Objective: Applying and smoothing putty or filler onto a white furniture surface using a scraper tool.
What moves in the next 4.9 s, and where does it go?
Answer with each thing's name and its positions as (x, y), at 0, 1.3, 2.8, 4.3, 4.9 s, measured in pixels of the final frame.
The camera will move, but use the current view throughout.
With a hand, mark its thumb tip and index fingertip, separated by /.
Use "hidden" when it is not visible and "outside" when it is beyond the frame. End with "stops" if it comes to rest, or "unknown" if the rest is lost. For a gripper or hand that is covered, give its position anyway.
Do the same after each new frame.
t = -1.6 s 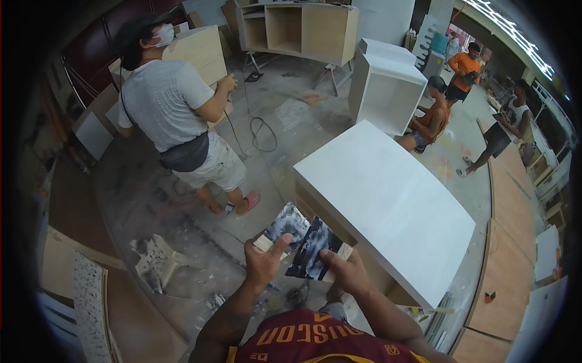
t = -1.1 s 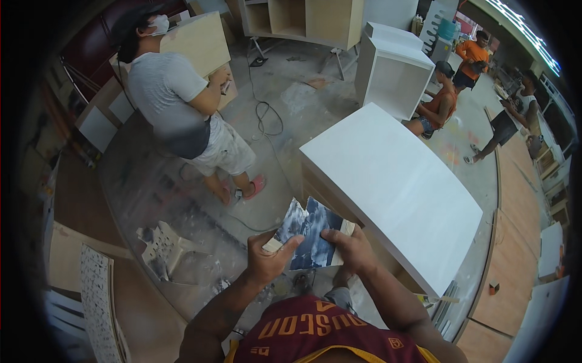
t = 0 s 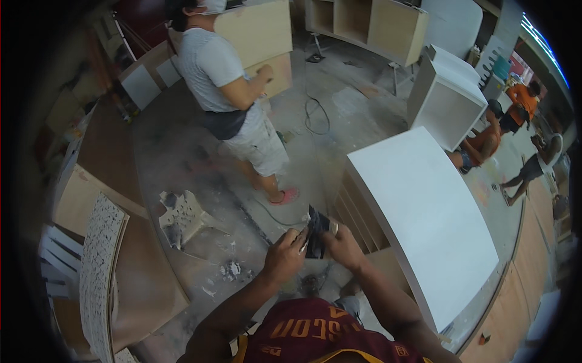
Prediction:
putty-smeared metal scraper with wooden grip: (304, 236) (296, 236) (374, 254) (440, 238) (440, 253)
dark metal scraper with wooden grip: (319, 233) (345, 244) (424, 270) (464, 261) (440, 278)
left hand: (305, 242)/(308, 228) (294, 235)/(289, 237) (372, 250)/(362, 252) (440, 231)/(433, 230) (446, 245)/(435, 248)
right hand: (324, 232)/(319, 225) (347, 246)/(355, 233) (434, 268)/(426, 265) (470, 240)/(465, 232) (444, 254)/(436, 264)

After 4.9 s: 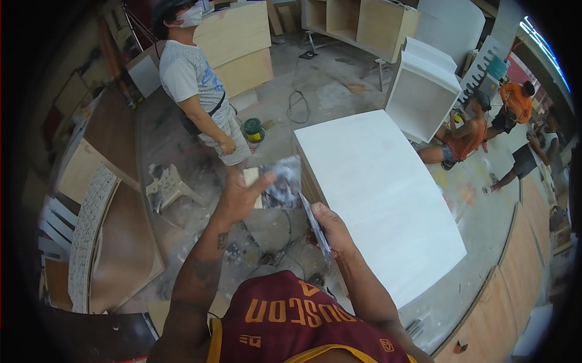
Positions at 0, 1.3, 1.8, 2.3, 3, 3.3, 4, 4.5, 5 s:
putty-smeared metal scraper with wooden grip: (276, 184) (220, 176) (220, 183) (257, 215) (341, 212) (384, 228) (283, 199) (243, 201) (234, 219)
dark metal scraper with wooden grip: (316, 228) (243, 215) (240, 220) (287, 225) (369, 257) (398, 272) (296, 205) (340, 256) (459, 239)
left hand: (276, 176)/(275, 181) (215, 170)/(224, 169) (216, 177)/(224, 170) (252, 200)/(252, 196) (360, 218)/(353, 211) (386, 221)/(376, 222) (285, 191)/(282, 197) (245, 192)/(240, 200) (234, 215)/(228, 216)
right hand: (318, 203)/(313, 213) (249, 196)/(261, 204) (247, 200)/(257, 208) (300, 207)/(298, 213) (386, 258)/(384, 254) (406, 273)/(404, 273) (301, 219)/(310, 204) (347, 255)/(343, 255) (454, 241)/(456, 239)

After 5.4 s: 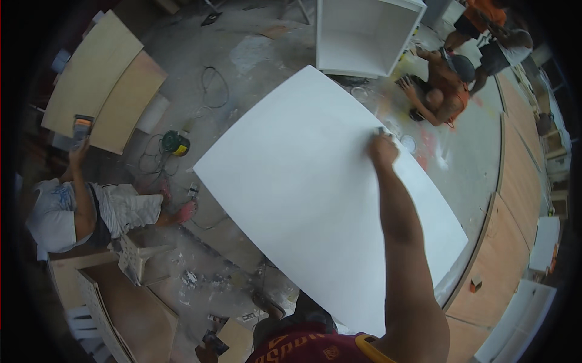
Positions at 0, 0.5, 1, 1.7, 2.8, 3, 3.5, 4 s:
putty-smeared metal scraper with wooden grip: (216, 344) (225, 355) (239, 354) (209, 295) (172, 252) (172, 250) (176, 262) (176, 279)
dark metal scraper with wooden grip: (381, 133) (307, 104) (209, 230) (295, 114) (311, 99) (300, 98) (227, 158) (203, 182)
left hand: (207, 339)/(200, 337) (215, 351)/(214, 355) (234, 349)/(236, 354) (202, 289)/(201, 287) (167, 246)/(171, 254) (167, 243)/(170, 252) (172, 255)/(176, 265) (170, 272)/(177, 278)
right hand: (376, 133)/(382, 135) (306, 109)/(306, 105) (199, 216)/(198, 207) (290, 106)/(301, 96) (310, 88)/(315, 85) (297, 85)/(302, 83) (227, 140)/(233, 140) (197, 169)/(207, 159)

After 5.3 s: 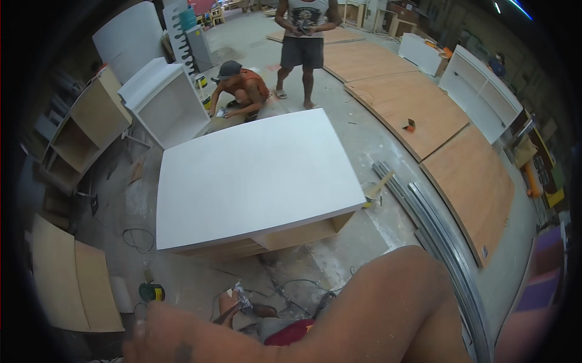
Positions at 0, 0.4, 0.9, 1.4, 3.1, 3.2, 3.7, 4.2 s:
putty-smeared metal scraper with wooden grip: (239, 298) hidden hidden hidden (372, 227) (373, 231) (365, 250) (350, 198)
dark metal scraper with wooden grip: hidden hidden hidden hidden (379, 193) (380, 197) (393, 190) (416, 174)
long wooden stirring stick: (379, 184) (379, 184) (379, 184) (379, 184) (364, 177) (364, 180) (367, 182) (383, 168)
left hand: (237, 289)/(233, 292) (260, 287)/(253, 291) (283, 265)/(278, 271) (299, 254)/(293, 252) (369, 226)/(373, 232) (369, 230)/(373, 236) (360, 246)/(363, 252) (348, 196)/(350, 202)
right hand: (196, 358)/(183, 340) (397, 335)/(402, 317) (320, 180)/(320, 172) (318, 169)/(316, 167) (368, 183)/(368, 182) (369, 185)/(369, 186) (382, 177)/(381, 181) (404, 160)/(401, 164)

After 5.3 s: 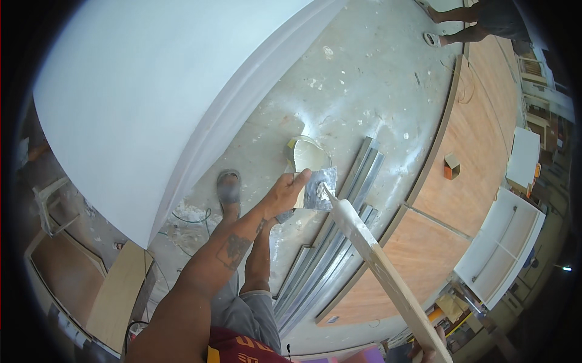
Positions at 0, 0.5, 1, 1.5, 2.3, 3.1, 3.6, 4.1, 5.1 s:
putty-smeared metal scraper with wooden grip: (316, 189) (336, 207) (333, 206) (305, 191) (346, 204) outside hidden hidden hidden
dark metal scraper with wooden grip: (407, 356) (406, 357) (404, 354) (377, 279) (354, 221) (523, 340) hidden hidden hidden
long wooden stirring stick: (386, 272) (395, 282) (401, 279) (373, 221) (338, 185) stops
left hand: (309, 171)/(304, 190) (328, 189)/(322, 200) (326, 184)/(319, 203) (296, 173)/(290, 190) (353, 161)/(345, 181) outside unknown
right hand: (433, 331)/(434, 322) (436, 336)/(438, 327) (441, 332)/(432, 317) (394, 244)/(390, 236) (376, 223)/(368, 215) unknown

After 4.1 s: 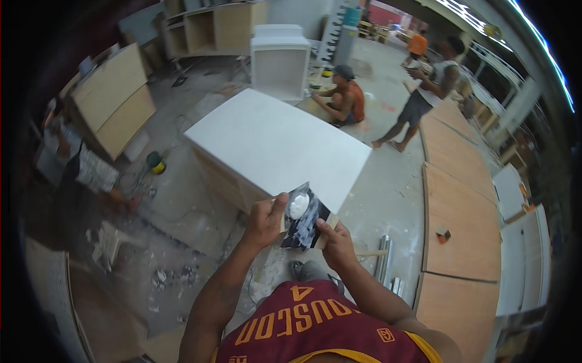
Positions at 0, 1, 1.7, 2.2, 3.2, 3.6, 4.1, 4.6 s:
putty-smeared metal scraper with wooden grip: (296, 204) (196, 185) (203, 177) (198, 183) (187, 206) (196, 206) (204, 205) (201, 206)
dark metal scraper with wooden grip: (311, 226) (309, 120) (309, 134) (320, 124) (238, 181) (313, 131) (318, 130) (323, 126)
left hand: (284, 194)/(281, 210) (194, 186)/(193, 184) (197, 172)/(202, 177) (192, 178)/(196, 184) (177, 200)/(183, 206) (189, 199)/(192, 207) (197, 199)/(201, 206) (197, 201)/(199, 209)
right hand: (318, 224)/(315, 217) (313, 120)/(313, 118) (314, 134)/(311, 131) (322, 123)/(324, 122) (242, 184)/(240, 178) (313, 134)/(312, 129) (321, 134)/(321, 131) (323, 127)/(325, 127)

